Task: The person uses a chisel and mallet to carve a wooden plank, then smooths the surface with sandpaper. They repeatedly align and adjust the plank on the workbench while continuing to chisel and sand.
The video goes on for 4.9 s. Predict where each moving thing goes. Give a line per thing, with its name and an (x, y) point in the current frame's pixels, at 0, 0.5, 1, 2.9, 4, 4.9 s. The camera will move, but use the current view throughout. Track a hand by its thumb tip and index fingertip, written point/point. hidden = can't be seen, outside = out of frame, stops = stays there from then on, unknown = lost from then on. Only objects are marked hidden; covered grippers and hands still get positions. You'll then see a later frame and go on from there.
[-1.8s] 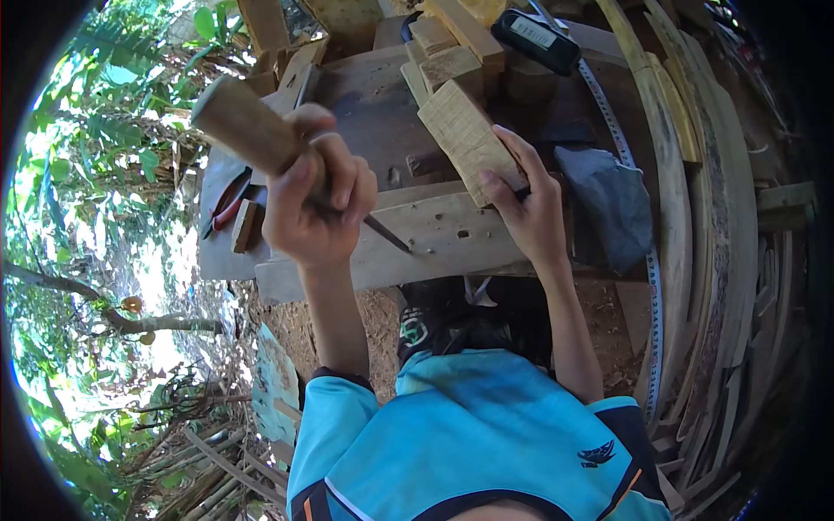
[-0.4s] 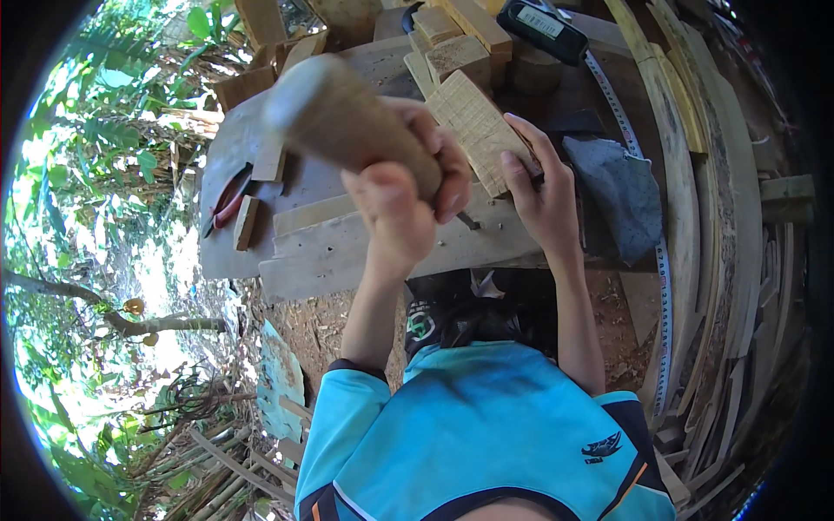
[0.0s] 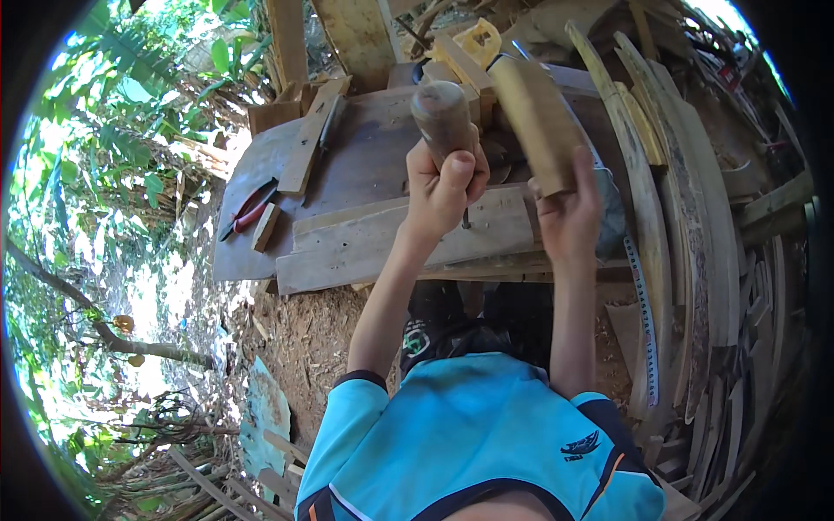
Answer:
wooden-handled chisel: (448, 134) (462, 129) (476, 137) (482, 138) (449, 166) (407, 198)
wooden block mallet: (538, 124) hidden hidden hidden (500, 176) (484, 152)
left hand: (463, 148)/(476, 168) (471, 142)/(489, 147) (512, 137)/(492, 158) (508, 148)/(495, 153) (433, 107)/(480, 146) (344, 243)/(411, 231)

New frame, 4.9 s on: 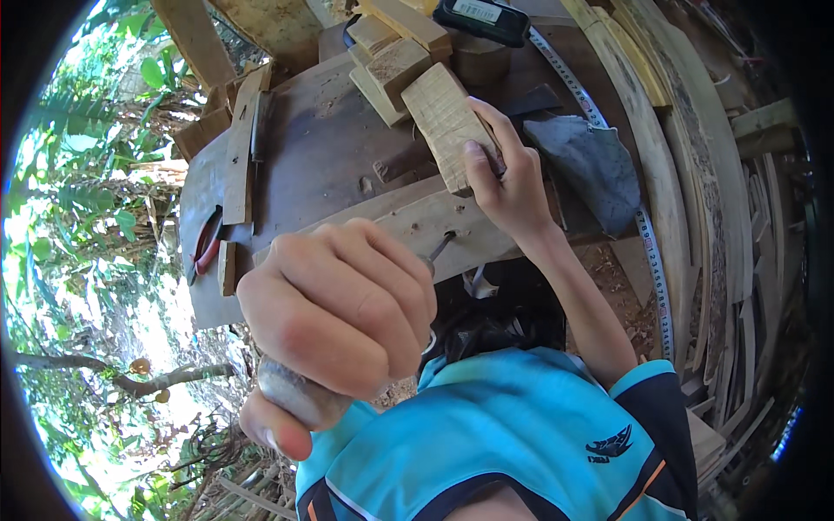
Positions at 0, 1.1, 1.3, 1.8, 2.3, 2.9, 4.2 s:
wooden-handled chisel: (345, 339) (483, 151) (367, 189) (313, 260) (340, 173) (282, 283) (268, 265)
wooden block mallet: (451, 128) (445, 113) (444, 110) (440, 127) (438, 123) (423, 130) (431, 134)
left hand: (286, 472)/(367, 395) (567, 160)/(518, 144) (469, 194)/(417, 165) (356, 270)/(327, 221) (385, 245)/(349, 182) (361, 256)/(307, 189) (179, 357)/(243, 235)
right hand: (471, 146)/(475, 102) (449, 135)/(451, 101) (457, 140)/(462, 100) (452, 140)/(463, 101) (446, 139)/(460, 97) (427, 145)/(443, 103) (442, 146)/(450, 105)

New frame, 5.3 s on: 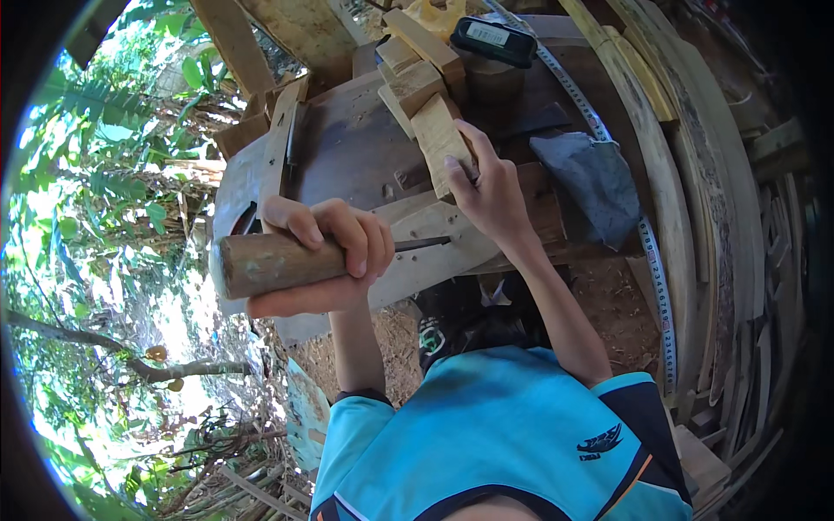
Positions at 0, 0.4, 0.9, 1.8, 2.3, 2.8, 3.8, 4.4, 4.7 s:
wooden-handled chisel: (326, 257) (312, 217) (347, 234) (401, 159) (354, 178) (377, 180) (416, 163) (409, 153) (411, 152)
wooden block mallet: (444, 146) (444, 147) (441, 145) (479, 13) (480, 37) (475, 170) hidden (475, 43) (469, 197)
left hand: (228, 322)/(303, 233) (214, 253)/(289, 187) (258, 271)/(360, 190) (445, 146)/(427, 144) (404, 167)/(380, 171) (431, 176)/(409, 177) (462, 170)/(440, 166) (465, 161)/(443, 158) (462, 150)/(436, 152)
right hand: (450, 159)/(462, 124) (449, 158)/(461, 121) (448, 155)/(460, 119) (641, 10)/outside unknown

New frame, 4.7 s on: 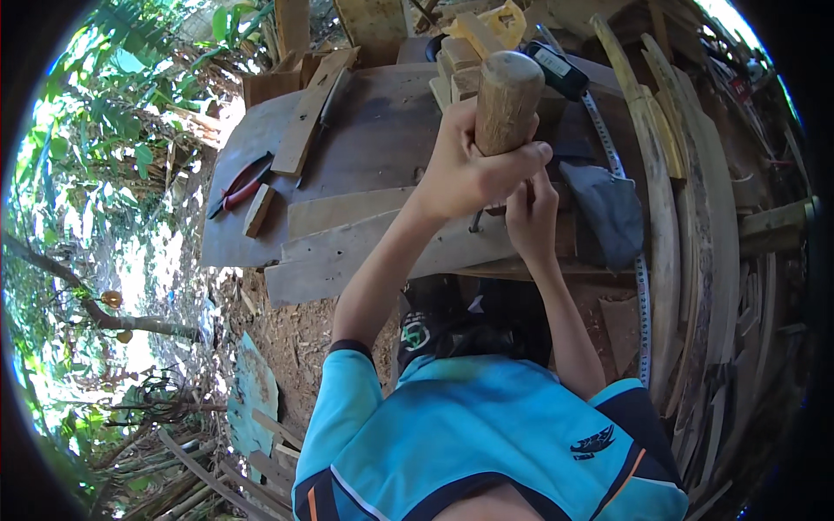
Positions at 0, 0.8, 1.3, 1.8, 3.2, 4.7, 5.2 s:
wooden-handled chisel: (500, 134) (328, 222) (386, 152) (414, 151) (507, 167) (508, 160) (498, 163)
wooden block mallet: (503, 198) (495, 152) (498, 148) (493, 147) hidden hidden (570, 83)
left hand: (546, 147)/(523, 141) (308, 231)/(376, 213) (350, 104)/(360, 80) (452, 135)/(440, 115) (541, 180)/(524, 177) (541, 190)/(525, 183) (536, 190)/(525, 175)
right hand: (520, 174)/(521, 141) (518, 167)/(523, 140) (518, 160)/(519, 140) (512, 159)/(516, 138) unknown

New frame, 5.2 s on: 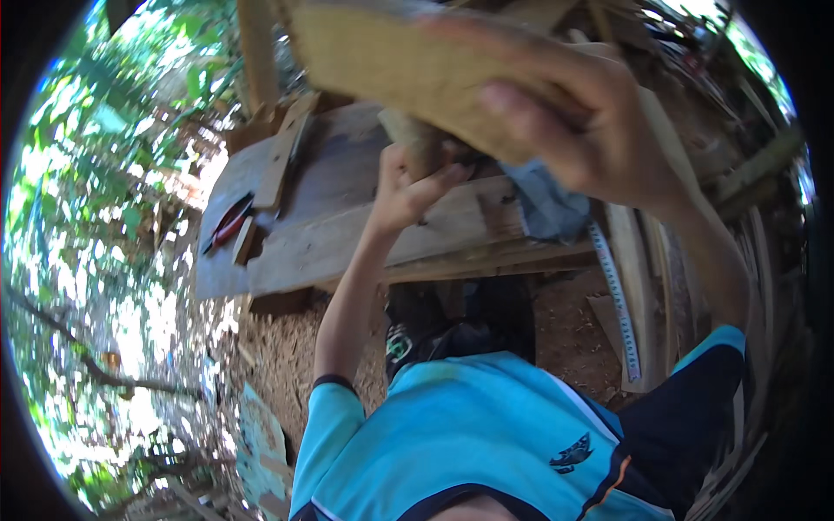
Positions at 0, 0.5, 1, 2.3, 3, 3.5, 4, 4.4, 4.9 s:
wooden-handled chisel: (421, 156) (415, 152) (429, 147) (482, 143) (506, 155) (457, 159) (441, 159) (515, 193) (523, 187)
wooden block mallet: (430, 72) (496, 82) (489, 179) stops
wooden plank with chiseled holes: (358, 242) (358, 242) (358, 242) (375, 234) (361, 243) stops
left hand: (456, 171)/(445, 162) (449, 166)/(433, 170) (466, 171)/(448, 164) (394, 269)/(373, 203) (400, 269)/(376, 203) stops
right hand: (531, 88)/(491, 49) (537, 102)/(523, 65) (393, 100)/(386, 47) (489, 78)/(486, 76) (549, 66)/(551, 101) (458, 72)/(495, 89) (445, 74)/(466, 84) (571, 126)/(568, 142) (581, 123)/(571, 146)

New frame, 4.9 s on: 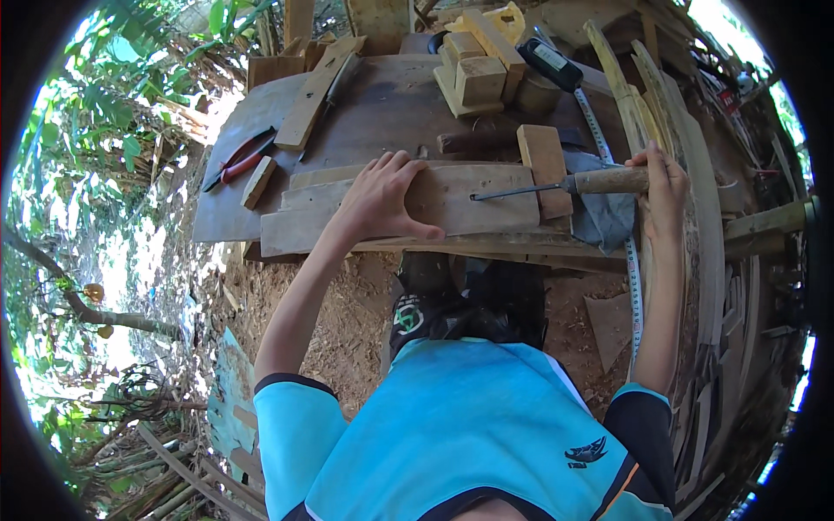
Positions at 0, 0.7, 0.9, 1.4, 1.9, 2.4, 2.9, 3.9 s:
wooden-handled chisel: (580, 184) (574, 172) (573, 164) (573, 176) (573, 182) (577, 197) (575, 182) (573, 210)
left hand: (437, 236)/(420, 161) (443, 232)/(422, 159) (444, 233)/(423, 160) (441, 238)/(422, 165) (440, 240)/(420, 164) (437, 242)/(420, 165) (438, 245)/(438, 164) (439, 254)/(443, 177)
right hand: (651, 140)/(635, 158) (578, 190)/(596, 166) (574, 181)/(591, 156) (579, 192)/(597, 170) (576, 196)/(595, 176) (568, 211)/(587, 187) (583, 191)/(600, 174) (596, 211)/(601, 197)

